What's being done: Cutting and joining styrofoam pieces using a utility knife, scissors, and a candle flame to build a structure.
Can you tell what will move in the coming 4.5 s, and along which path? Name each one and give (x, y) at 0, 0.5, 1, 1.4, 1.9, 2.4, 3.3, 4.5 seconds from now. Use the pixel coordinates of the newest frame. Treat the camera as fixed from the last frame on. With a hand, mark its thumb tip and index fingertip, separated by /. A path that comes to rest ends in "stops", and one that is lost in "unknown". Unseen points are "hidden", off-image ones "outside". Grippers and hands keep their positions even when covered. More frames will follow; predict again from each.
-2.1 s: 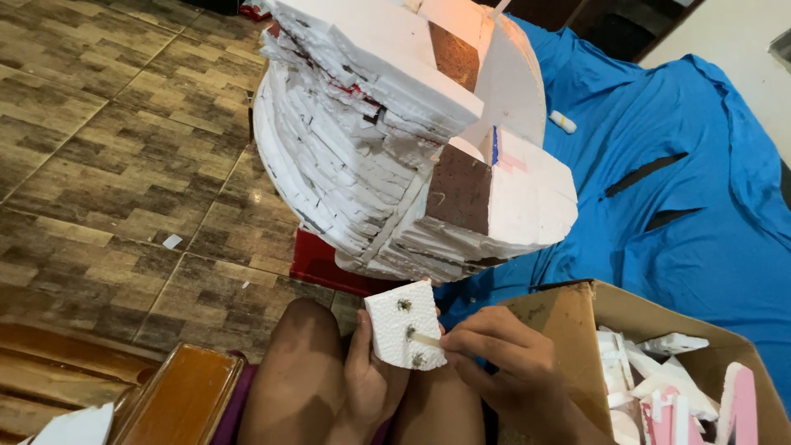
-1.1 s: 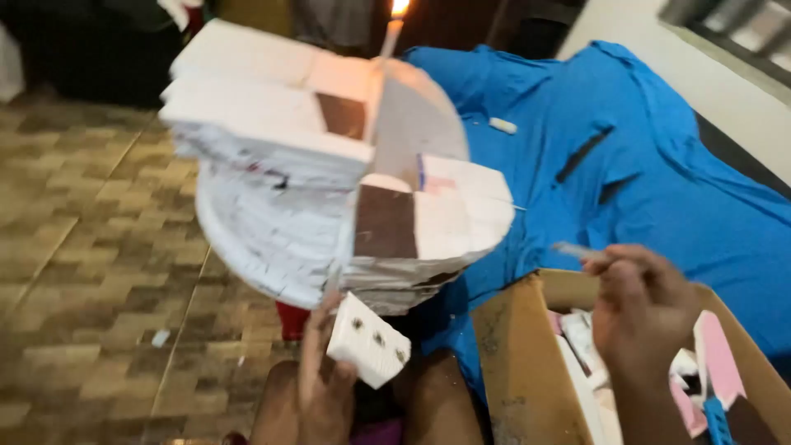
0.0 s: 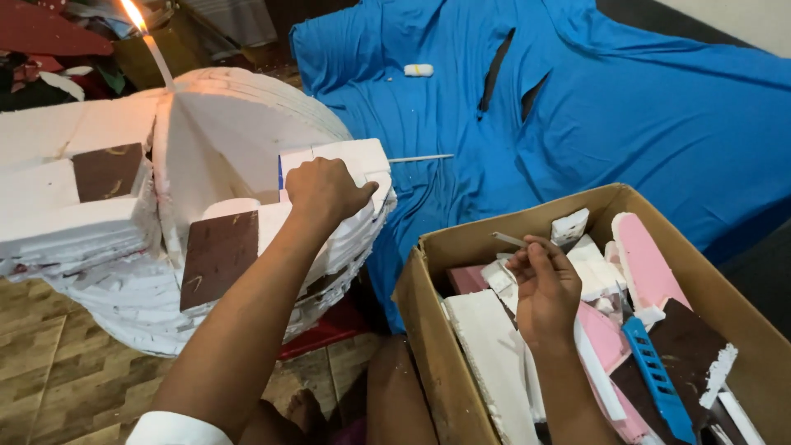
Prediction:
small white styrofoam block: (358, 198) (351, 204) (348, 202) (341, 210) (340, 211) (340, 212) (343, 207) (344, 206)
left hand: (371, 187)/(336, 193) (363, 195)/(328, 200) (366, 210)/(367, 183) (349, 250)/(349, 198) (348, 247)/(347, 201) (346, 252)/(347, 201) (354, 269)/(349, 197) (351, 265)/(346, 199)

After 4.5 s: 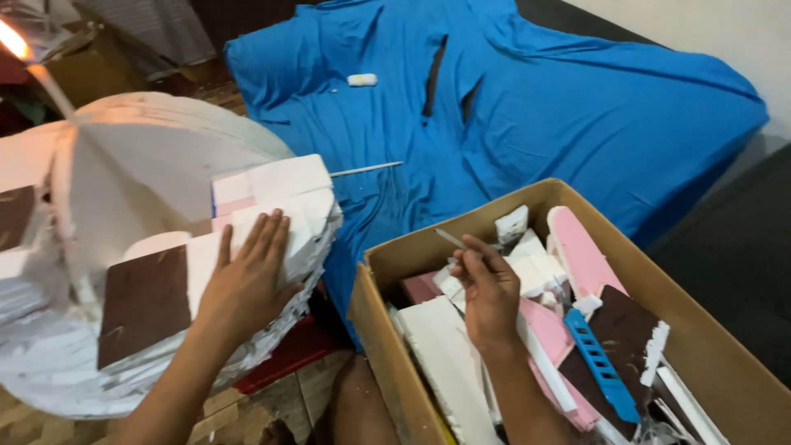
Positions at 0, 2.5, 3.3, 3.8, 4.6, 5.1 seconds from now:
translucent glue stick: (451, 239) (356, 295) (266, 421) (264, 423) (333, 401) (328, 401)
left hand: (299, 287)/(287, 221) (350, 423)/(345, 400) outside outside (335, 425)/(324, 435) (331, 427)/(320, 435)
right hand: (471, 254)/(468, 237) (352, 333)/(350, 320) outside/(261, 444) outside/(261, 440) unknown

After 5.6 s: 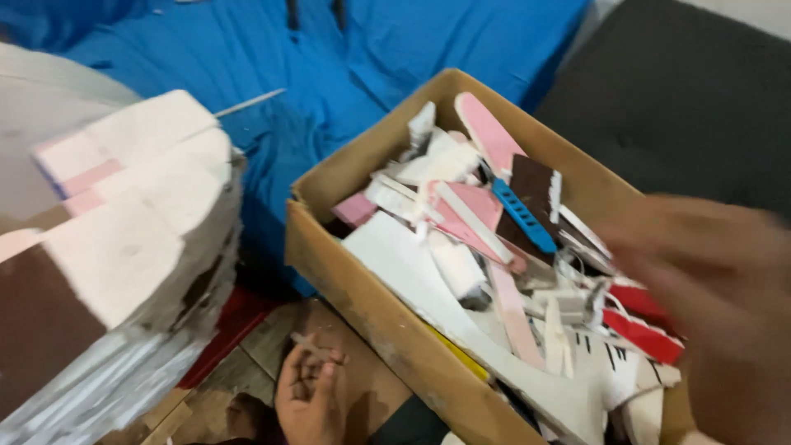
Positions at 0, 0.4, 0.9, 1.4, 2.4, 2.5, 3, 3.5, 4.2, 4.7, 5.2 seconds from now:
translucent glue stick: (311, 347) (243, 350) (105, 356) (37, 244) hidden hidden hidden (35, 244) stops
small notched white styrofoam piece: hidden hidden hidden hidden hidden hidden hidden hidden hidden (587, 216) (413, 150)
left hand: (328, 360)/(312, 337) (347, 323)/(335, 322) (119, 374)/(122, 367) (35, 270)/(60, 276) (340, 307)/(335, 304) (339, 316)/(337, 315) (267, 320)/(270, 318) (262, 316)/(267, 309) (244, 344)/(270, 364) (279, 370)/(295, 378) (280, 377)/(289, 387)
right hand: (638, 245)/(593, 242) (449, 263)/(448, 257) (274, 389)/(268, 382) (288, 341)/(287, 346) (452, 226)/(447, 208) (496, 231)/(489, 219) (459, 273)/(480, 286) (592, 268)/(594, 254) (674, 313)/(674, 300) (608, 235)/(615, 236) (450, 146)/(433, 129)

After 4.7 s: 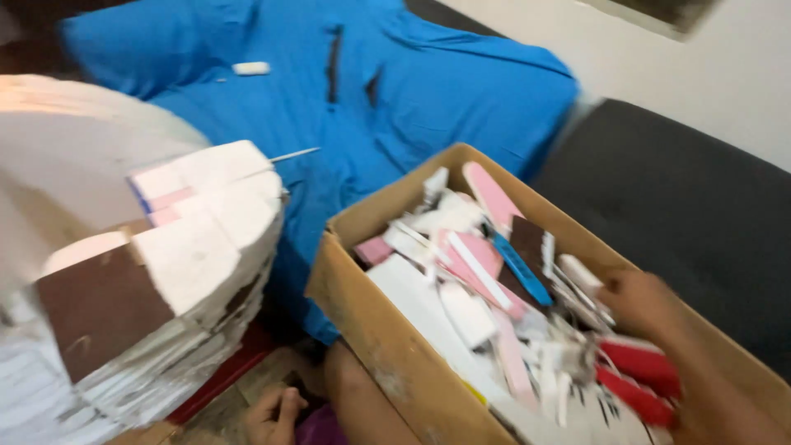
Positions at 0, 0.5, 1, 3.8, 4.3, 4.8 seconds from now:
small notched white styrofoam piece: (581, 276) (433, 205) (347, 205) (511, 368) stops
long white styrofoam sheet with curved cutout: (442, 336) (442, 336) (442, 336) (447, 361) (457, 359) (455, 364)
left hand: (292, 392)/(304, 403) (284, 408)/(290, 422) (300, 412)/(296, 427) (396, 279)/(385, 259) (406, 273)/(398, 235) (393, 269)/(390, 250)
right hand: (598, 292)/(606, 295) (466, 201)/(452, 187) (378, 206)/(362, 184) unknown

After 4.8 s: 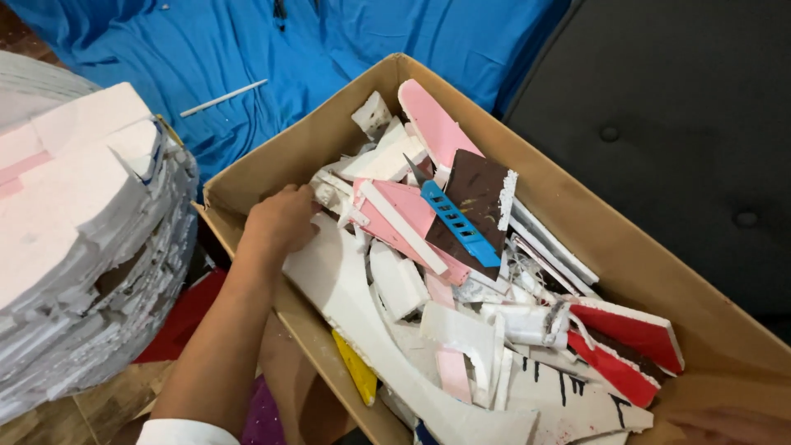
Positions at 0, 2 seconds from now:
long white styrofoam sheet with curved cutout: (368, 336) (213, 269)
left hand: (312, 226)/(314, 202) outside

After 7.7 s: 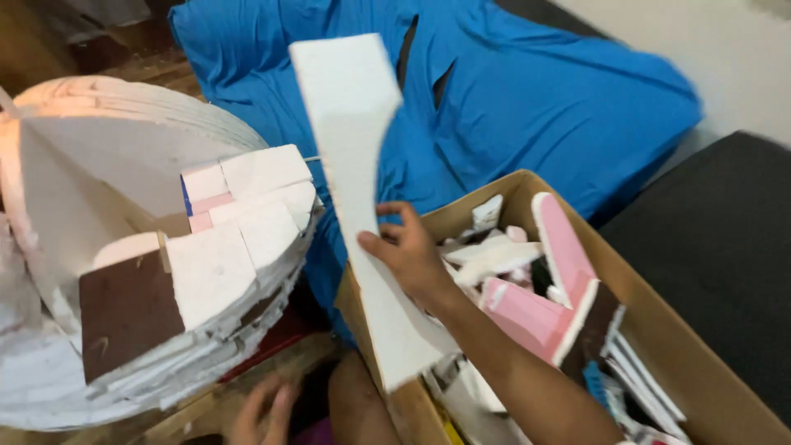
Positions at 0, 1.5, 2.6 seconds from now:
long white styrofoam sheet with curved cutout: (358, 210) (503, 350) (531, 374)
blue utility knife: (596, 384) (716, 371) outside
left hand: (306, 374)/(311, 352) (473, 362)/(460, 338) (491, 379)/(487, 353)
right hand: (361, 240)/(378, 218) (697, 404)/(664, 387) outside/(548, 418)

